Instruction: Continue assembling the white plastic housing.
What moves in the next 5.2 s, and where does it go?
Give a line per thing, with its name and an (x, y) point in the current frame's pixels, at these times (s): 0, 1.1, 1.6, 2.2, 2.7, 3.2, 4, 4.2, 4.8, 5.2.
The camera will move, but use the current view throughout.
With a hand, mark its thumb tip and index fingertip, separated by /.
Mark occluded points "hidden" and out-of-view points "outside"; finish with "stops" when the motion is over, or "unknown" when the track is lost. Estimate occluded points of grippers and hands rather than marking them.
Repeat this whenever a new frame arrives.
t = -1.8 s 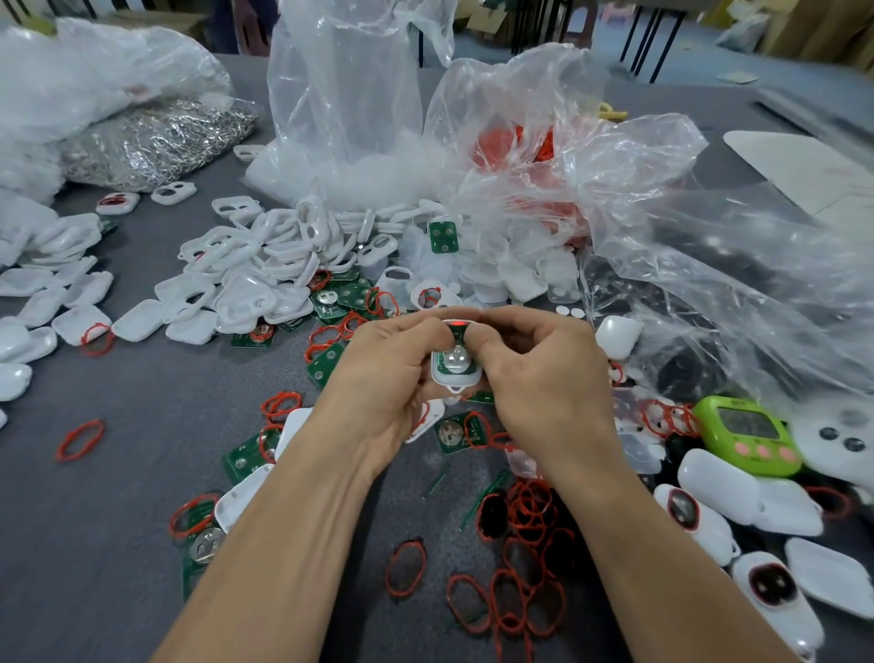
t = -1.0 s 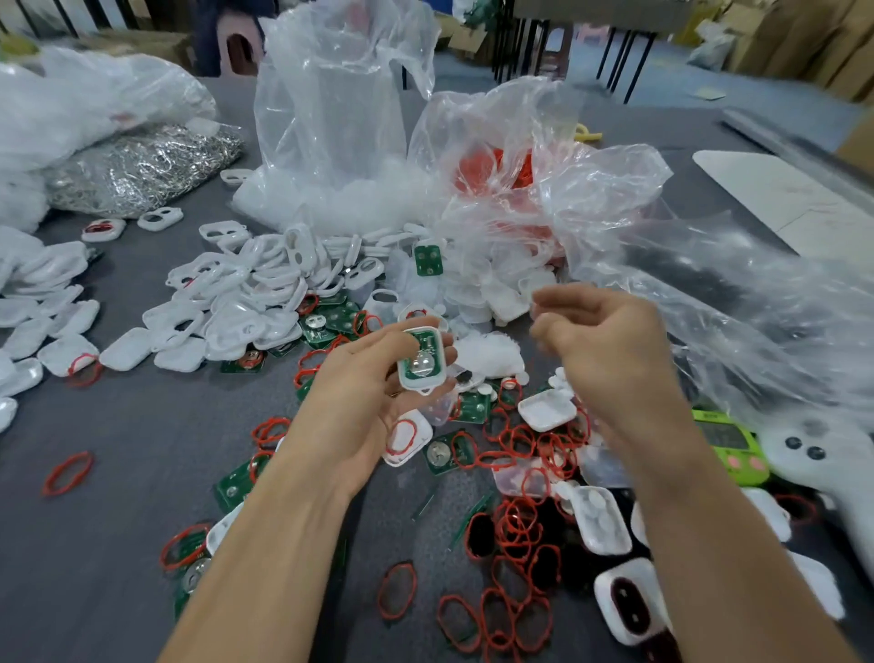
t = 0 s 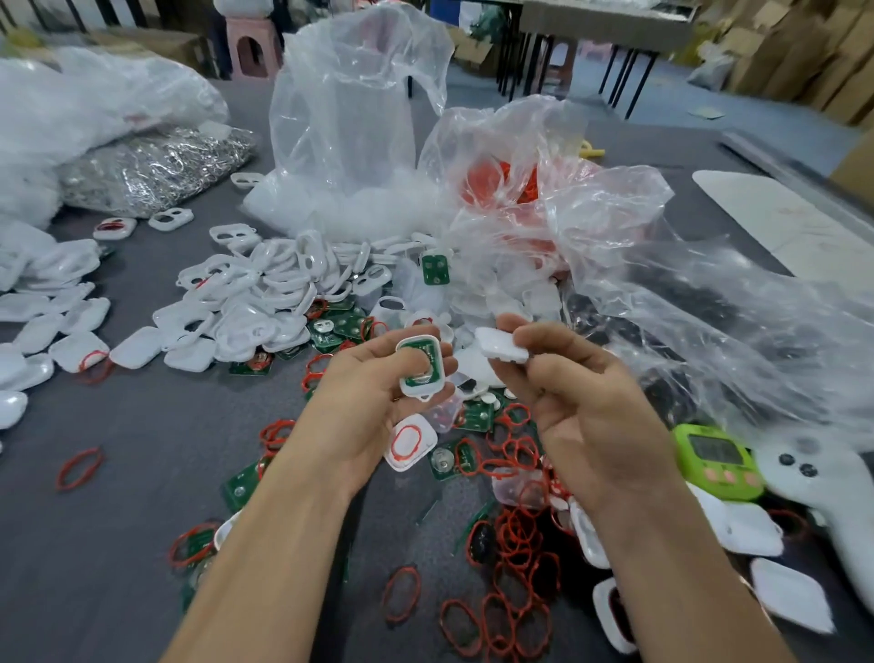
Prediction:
white housing with circuit board and black face: (421, 366) (436, 374) (439, 374) (453, 382) (459, 377) (463, 367) (474, 375) (477, 377) (470, 375) (482, 370)
white plastic back cover: (501, 344) (491, 372) (490, 377) (469, 366) (463, 370) (465, 363) (476, 372) (478, 374) (472, 373) (484, 367)
left hand: (426, 366)/(438, 337) (445, 374)/(461, 344) (446, 374)/(463, 345) (442, 347)/(475, 342) (452, 359)/(477, 339) (455, 352)/(479, 326) (471, 370)/(495, 339) (471, 374)/(494, 342) (456, 359)/(488, 339) (475, 384)/(481, 334)
right hand: (512, 363)/(522, 349) (505, 378)/(508, 367) (492, 370)/(495, 353) (490, 356)/(481, 353) (476, 356)/(466, 362) (441, 372)/(468, 352) (459, 371)/(472, 386) (459, 371)/(476, 393) (480, 383)/(479, 383) (492, 378)/(503, 382)

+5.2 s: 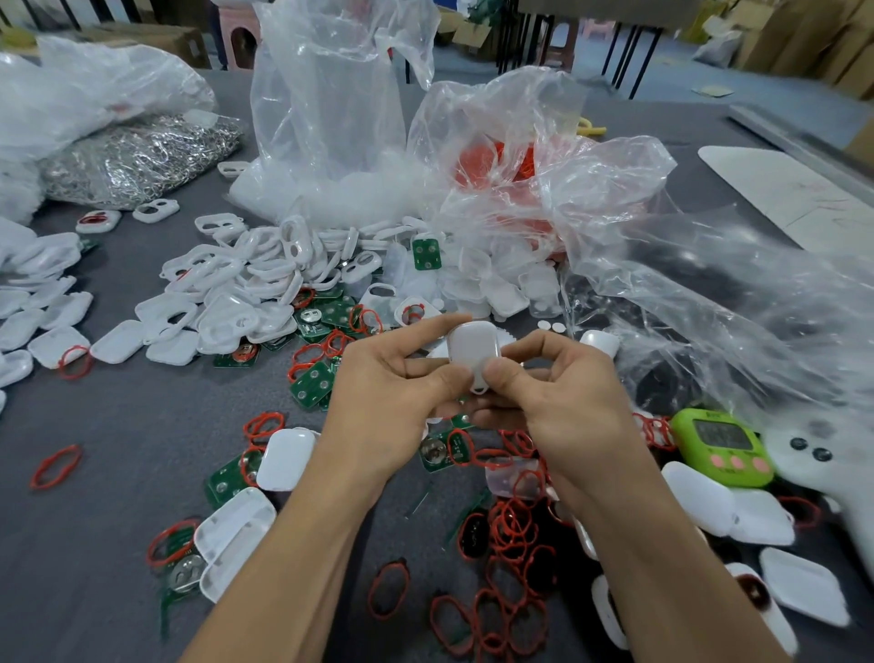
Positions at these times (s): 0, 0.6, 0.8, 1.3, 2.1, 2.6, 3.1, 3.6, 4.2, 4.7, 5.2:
white housing with circuit board and black face: (474, 357) (481, 354) (485, 354) (468, 364) (475, 373) (476, 373) (461, 379) (632, 512) (703, 517) (661, 525) (661, 525)
white plastic back shell: (599, 344) (599, 344) (599, 344) (599, 344) (599, 344) (599, 344) (599, 344) (599, 344) (599, 344) (557, 334) (515, 324)
left hand: (467, 371)/(472, 318) (477, 362)/(483, 323) (484, 355)/(489, 327) (452, 355)/(460, 332) (469, 353)/(492, 329) (476, 360)/(490, 333) (473, 361)/(481, 344) (632, 458)/(635, 451) (502, 387)/(501, 365) (468, 377)/(439, 333) (428, 371)/(442, 321)
right hand: (485, 365)/(497, 369) (485, 361)/(485, 351) (478, 357)/(490, 358) (475, 357)/(475, 361) (471, 366)/(438, 363) (455, 401)/(443, 377) (457, 421)/(427, 389) (620, 563)/(617, 494) (697, 496)/(683, 473) (572, 350)/(551, 330) (543, 308)/(511, 305)

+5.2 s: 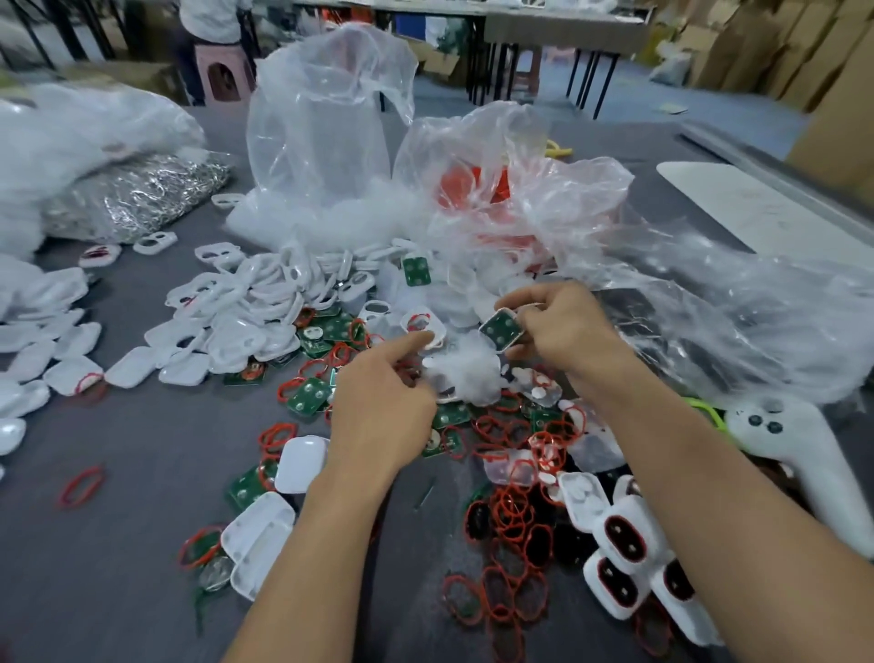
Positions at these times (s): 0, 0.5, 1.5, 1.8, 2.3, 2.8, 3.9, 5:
white plastic back shell: (501, 329) (471, 337) (434, 363) (441, 361) (444, 361) (463, 363) (474, 353) (496, 349)
green circuit board: (501, 329) (470, 338) (427, 366) (436, 365) (438, 366) (450, 362) (413, 357) (418, 369)
left hand: (425, 376)/(435, 330) (445, 351)/(443, 326) (452, 371)/(459, 324) (458, 374)/(455, 301) (461, 371)/(440, 335) (463, 382)/(457, 333) (423, 371)/(425, 325) (430, 370)/(437, 322)
right hand: (526, 314)/(497, 312) (484, 339)/(474, 326) (475, 390)/(433, 344) (463, 400)/(437, 345) (476, 397)/(448, 340) (477, 388)/(451, 334) (481, 385)/(483, 339) (510, 383)/(489, 331)

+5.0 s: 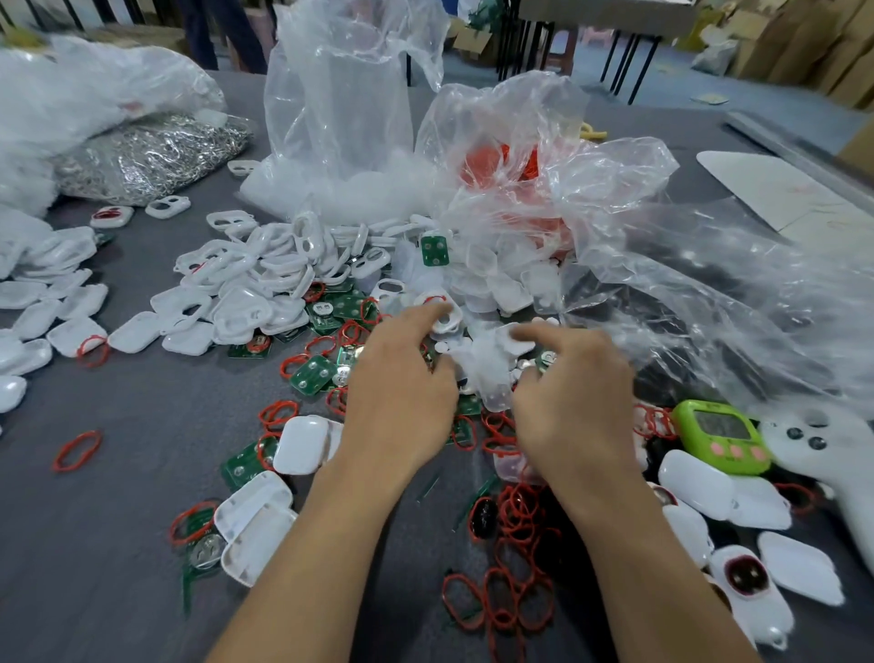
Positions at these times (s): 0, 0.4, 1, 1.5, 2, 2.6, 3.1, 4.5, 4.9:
white front shell with red trim: (442, 313) (442, 313) (442, 313) (442, 313) (434, 278) (423, 268) hidden (427, 265) (427, 265)
white front shell with oval opening: hidden hidden hidden hidden hidden hidden (259, 296) (350, 288) (419, 310)
left hand: (443, 357)/(453, 306) (435, 337)/(435, 312) (407, 318)/(390, 279) (412, 337)/(428, 325) (395, 301)/(405, 286) (258, 303)/(264, 276) (256, 316)/(251, 284) (378, 304)/(353, 273) (435, 323)/(432, 303)
right hand: (527, 376)/(508, 319) (519, 370)/(503, 349) (465, 375)/(454, 375) (530, 342)/(503, 314) (437, 286)/(431, 289) (453, 300)/(433, 238) (405, 285)/(382, 287) (394, 335)/(396, 342) (443, 325)/(449, 325)

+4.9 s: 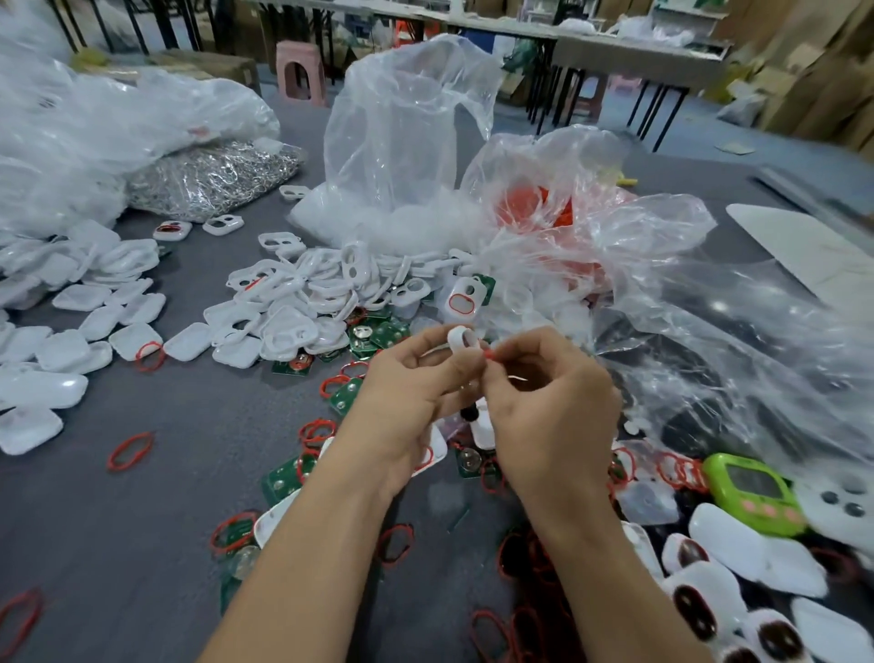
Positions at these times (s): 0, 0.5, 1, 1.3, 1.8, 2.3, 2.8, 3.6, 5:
white front shell with oval opening: (463, 343) (468, 354) (471, 355) (477, 361) (495, 378) (491, 378) (490, 385) (498, 398) (500, 427)
red oval ring: (488, 354) (497, 361) (492, 362) (497, 375) (509, 377) (505, 368) (503, 372) (499, 382) (504, 410)
left hand: (480, 357)/(475, 337) (486, 387)/(484, 328) (479, 371)/(490, 322) (487, 378)/(500, 336) (496, 410)/(506, 358) (499, 377)/(506, 350) (493, 379)/(509, 372) (494, 385)/(525, 372) (499, 428)/(533, 406)
right hand: (485, 359)/(493, 360) (504, 364)/(514, 360) (490, 360)/(499, 348) (486, 389)/(484, 353) (503, 392)/(500, 357) (502, 377)/(500, 351) (503, 376)/(496, 349) (507, 392)/(502, 370) (511, 426)/(519, 387)

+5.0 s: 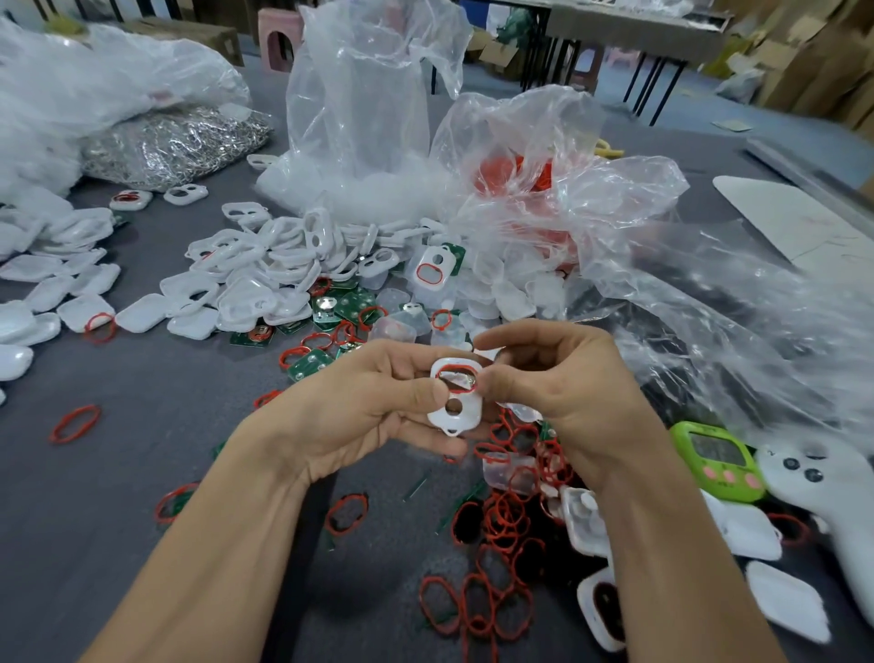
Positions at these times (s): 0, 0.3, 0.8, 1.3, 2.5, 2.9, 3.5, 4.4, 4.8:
white front shell with oval opening: (455, 395) (460, 415) (451, 379) (465, 337) (251, 295) (243, 292) (420, 313) (416, 310) (404, 309)
red oval ring: (459, 377) (462, 398) (451, 359) (474, 329) (243, 285) hidden hidden hidden (403, 298)
black oval lens: (427, 381) (427, 381) (427, 381) (427, 381) (427, 381) (319, 394) (440, 315) (441, 307) (466, 315)
left hand: (452, 396)/(490, 374) (460, 410)/(505, 391) (462, 384)/(488, 369) (469, 350)/(480, 295) (230, 292)/(261, 271) (228, 284)/(243, 262) (426, 338)/(434, 289) (424, 330)/(441, 282) (404, 318)/(422, 276)
right hand: (466, 393)/(474, 354) (478, 411)/(451, 369) (467, 364)/(443, 333) (481, 324)/(456, 333) (364, 359)/(349, 364) (327, 405)/(318, 395) (436, 346)/(446, 315) (451, 319)/(453, 305) (473, 329)/(446, 305)

